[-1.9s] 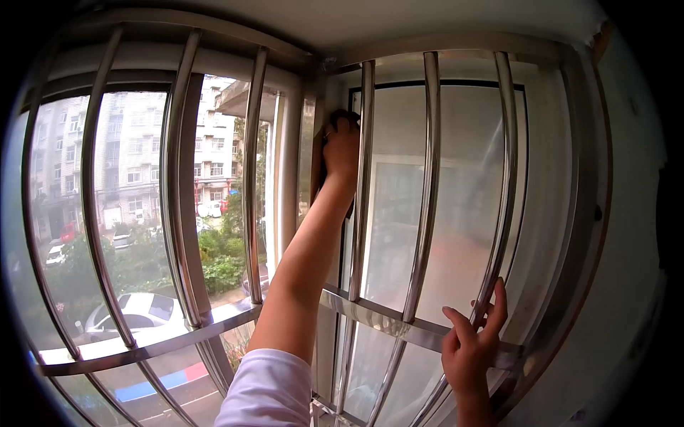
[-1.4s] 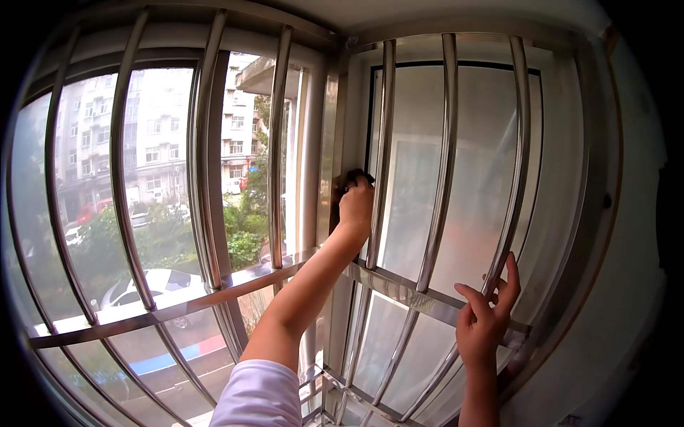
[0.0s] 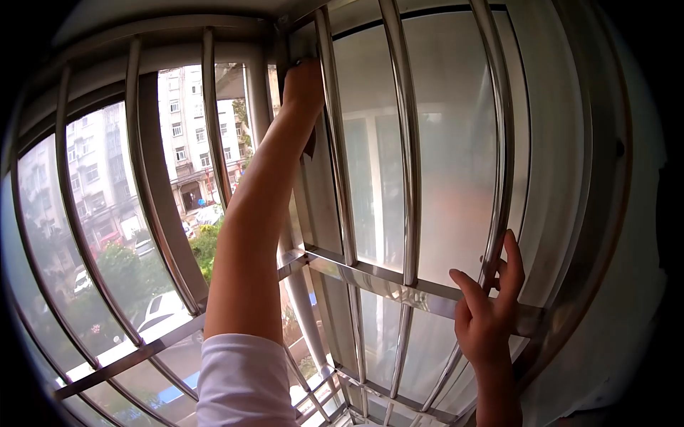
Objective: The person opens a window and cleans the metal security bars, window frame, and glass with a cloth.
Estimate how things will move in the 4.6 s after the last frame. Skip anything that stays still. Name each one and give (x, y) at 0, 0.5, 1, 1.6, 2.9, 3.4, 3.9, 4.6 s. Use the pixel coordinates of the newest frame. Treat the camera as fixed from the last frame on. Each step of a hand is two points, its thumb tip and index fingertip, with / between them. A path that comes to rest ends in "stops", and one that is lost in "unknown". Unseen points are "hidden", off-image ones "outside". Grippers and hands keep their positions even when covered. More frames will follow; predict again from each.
dark brown cleaning cloth: (301, 75) (316, 202) (334, 241) (331, 219) (328, 372) (337, 340) (331, 252) (329, 265)
left hand: (318, 77)/(315, 75) (330, 189)/(328, 187) (334, 221)/(336, 219) (336, 186)/(338, 184) (323, 354)/(324, 341) (293, 347)/(297, 343) (274, 267)/(249, 240) (277, 267)/(256, 258)
right hand: (470, 287)/(458, 274) (479, 288)/(458, 276) (473, 287)/(455, 277) (477, 285)/(451, 273) (347, 377)/(332, 370) (325, 344)/(325, 337) (306, 260)/(307, 254) (312, 267)/(311, 264)

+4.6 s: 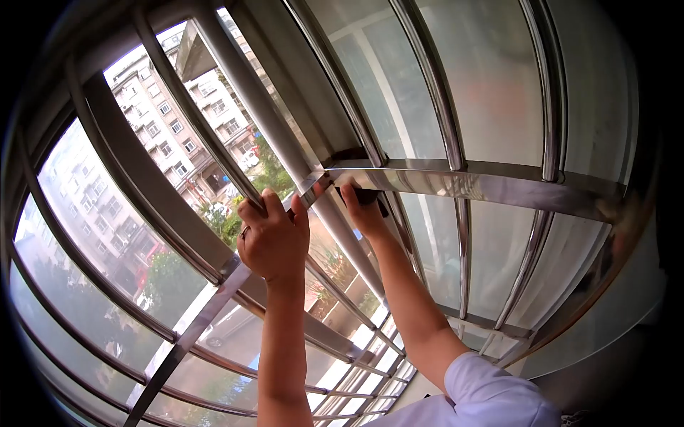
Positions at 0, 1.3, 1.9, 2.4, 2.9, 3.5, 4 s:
dark brown cleaning cloth: (357, 181) (377, 207) (371, 199) (348, 162) (344, 181) (325, 103) (279, 29)
left hand: (293, 198)/(266, 196) (293, 204)/(274, 215) (295, 209)/(278, 215) (296, 208)/(280, 217) (295, 211)/(275, 215) (296, 217)/(276, 212) (290, 217)/(269, 210)
right hand: (338, 189)/(337, 187) (371, 213)/(369, 213) (357, 200)/(357, 191) (339, 178)/(342, 175) (303, 192)/(307, 181) (279, 68)/(310, 81) outside/(267, 1)

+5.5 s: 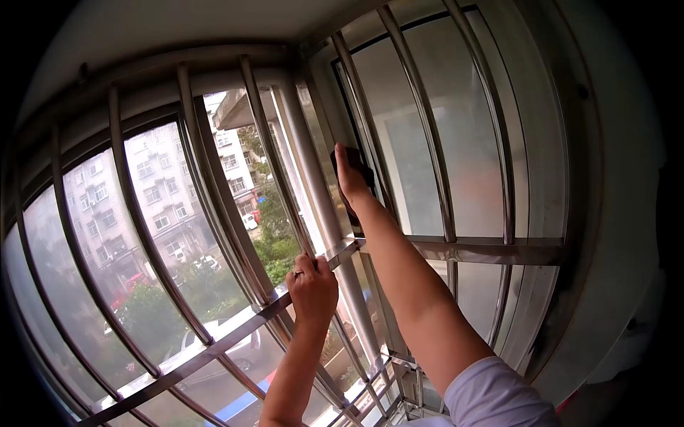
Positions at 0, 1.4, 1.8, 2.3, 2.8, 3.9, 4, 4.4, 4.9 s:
dark brown cleaning cloth: (354, 173) (390, 297) (390, 306) (391, 304) (397, 333) (438, 389) (443, 387) (481, 389) (486, 395)
left hand: (326, 271)/(315, 261) (328, 270)/(320, 260) (329, 268)/(321, 257) (329, 270)/(322, 258) (328, 267)/(321, 256) (435, 396)/(429, 364) (430, 391)/(420, 369) (466, 398)/(468, 392) (470, 414)/(474, 402)
right hand: (341, 143)/(342, 152) (384, 293)/(378, 292) (385, 296)/(375, 302) (385, 302)/(379, 302) (397, 326)/(393, 327) (452, 381)/(436, 379) (461, 380)/(447, 375) (486, 402)/(478, 388) (471, 410)/(469, 406)

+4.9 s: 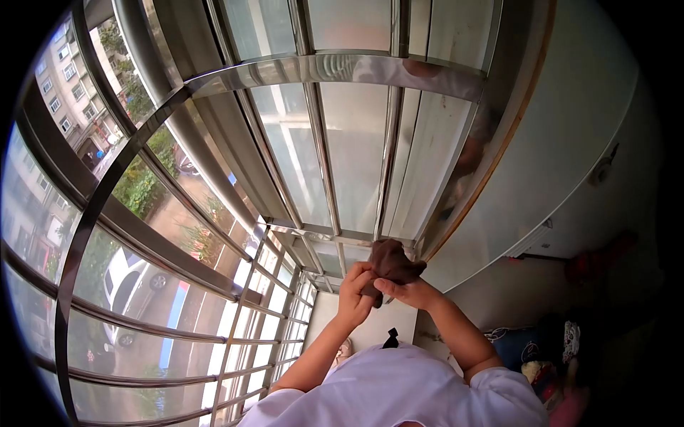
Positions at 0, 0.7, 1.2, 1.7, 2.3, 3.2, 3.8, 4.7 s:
dark brown cleaning cloth: (391, 267) (342, 275) (358, 267) (296, 178) (305, 116) (263, 22) (365, 127) outside
left hand: (377, 291)/(378, 275) (331, 262)/(339, 260) (359, 284)/(354, 253) (297, 185)/(276, 163) (319, 118)/(301, 99) (285, 11)/(246, 6) (373, 141)/(379, 130) outside
right hand: (378, 289)/(373, 281) (360, 285)/(360, 273) (348, 257)/(350, 265) (369, 174)/(398, 138) (375, 166)/(400, 140) stops

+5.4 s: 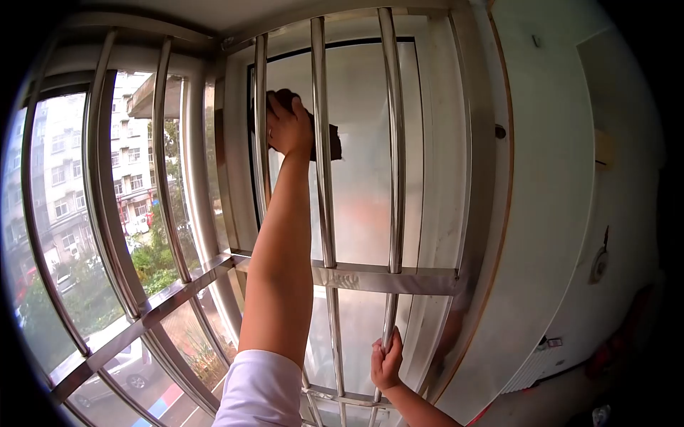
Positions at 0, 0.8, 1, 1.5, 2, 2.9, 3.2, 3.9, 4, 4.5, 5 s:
dark brown cleaning cloth: (296, 123) (288, 81) (348, 93) (389, 133) (332, 219) (402, 134) (405, 85) (415, 117) (413, 134) (401, 239) (374, 228)
left hand: (297, 99)/(267, 94) (306, 65)/(273, 55) (369, 87)/(358, 57) (401, 153)/(420, 124) (326, 222)/(343, 228) (399, 130)/(407, 93) (415, 78)/(411, 45) (420, 104)/(429, 80) (418, 122)/(432, 98) (395, 241)/(429, 233) (368, 229)/(378, 225)

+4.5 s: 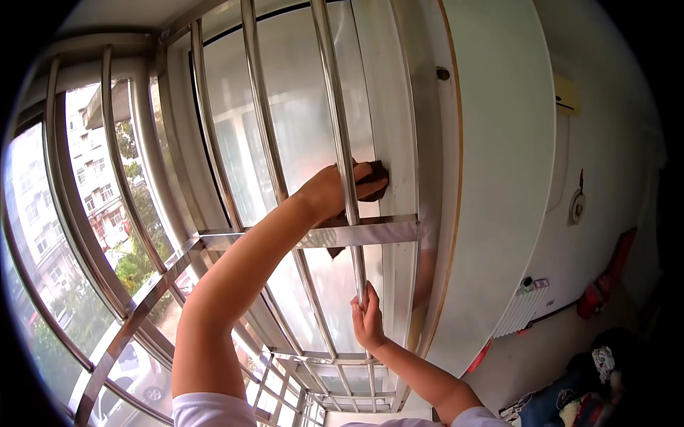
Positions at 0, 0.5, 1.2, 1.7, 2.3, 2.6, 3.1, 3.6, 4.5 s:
dark brown cleaning cloth: (358, 192) (327, 184) (375, 328) (370, 207) (375, 2) (374, 19) (384, 121) (388, 150) (351, 19)
left hand: (352, 195)/(385, 182) (320, 186)/(330, 181) (381, 343)/(378, 325) (380, 226)/(365, 190) outside outside (381, 108)/(375, 92) (385, 127)/(375, 109) outside
right hand: (355, 304)/(368, 282) (354, 307)/(366, 282) (427, 272)/(427, 254) (426, 255)/(435, 234) (422, 258)/(428, 238) (423, 259)/(429, 237) (421, 257)/(428, 237) (424, 258)/(429, 239) (423, 262)/(425, 245)

